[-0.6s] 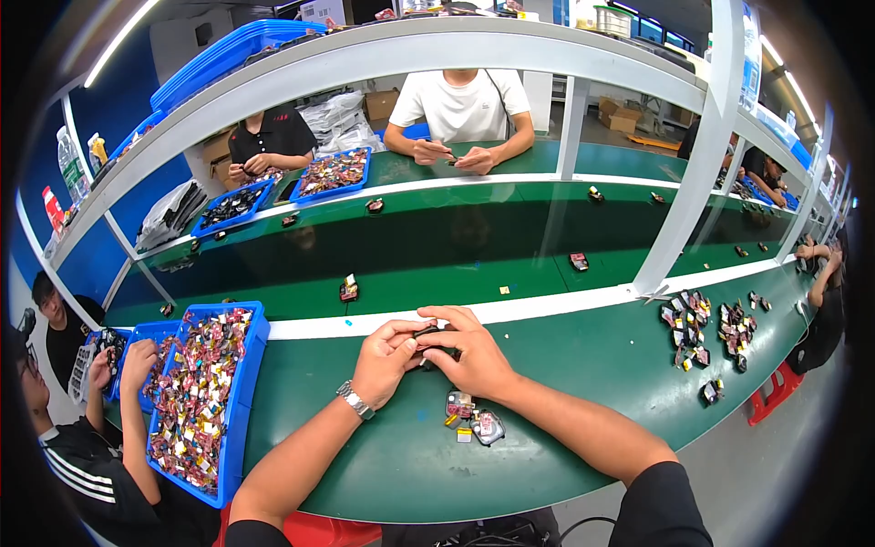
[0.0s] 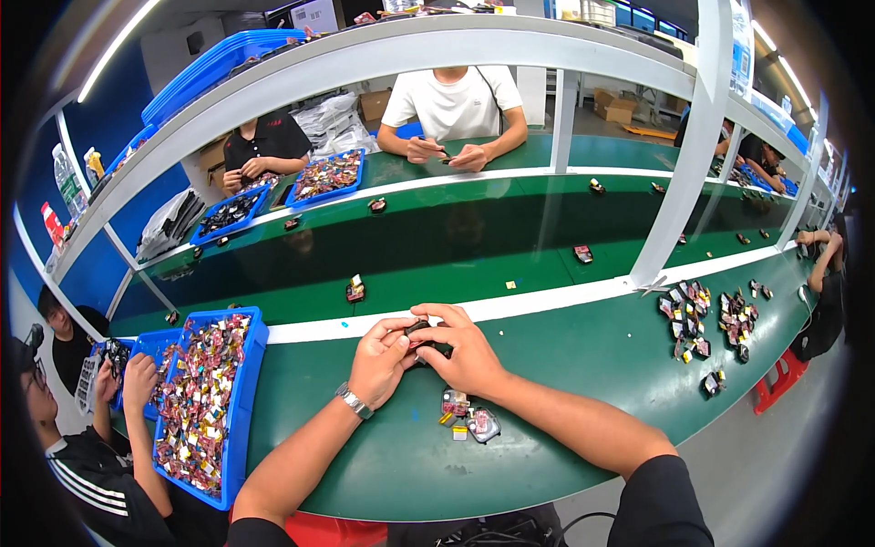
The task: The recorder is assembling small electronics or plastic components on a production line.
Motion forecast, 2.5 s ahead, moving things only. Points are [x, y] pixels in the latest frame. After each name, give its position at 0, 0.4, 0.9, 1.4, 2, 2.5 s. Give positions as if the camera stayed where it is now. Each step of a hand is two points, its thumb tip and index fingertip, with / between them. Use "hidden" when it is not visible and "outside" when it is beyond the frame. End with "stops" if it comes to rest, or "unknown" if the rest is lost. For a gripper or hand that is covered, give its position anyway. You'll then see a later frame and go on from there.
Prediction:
right hand: [421, 351]/[412, 338] [430, 337]/[426, 330] [428, 343]/[427, 332] [422, 348]/[423, 340] [428, 342]/[424, 324] [422, 341]/[423, 332]

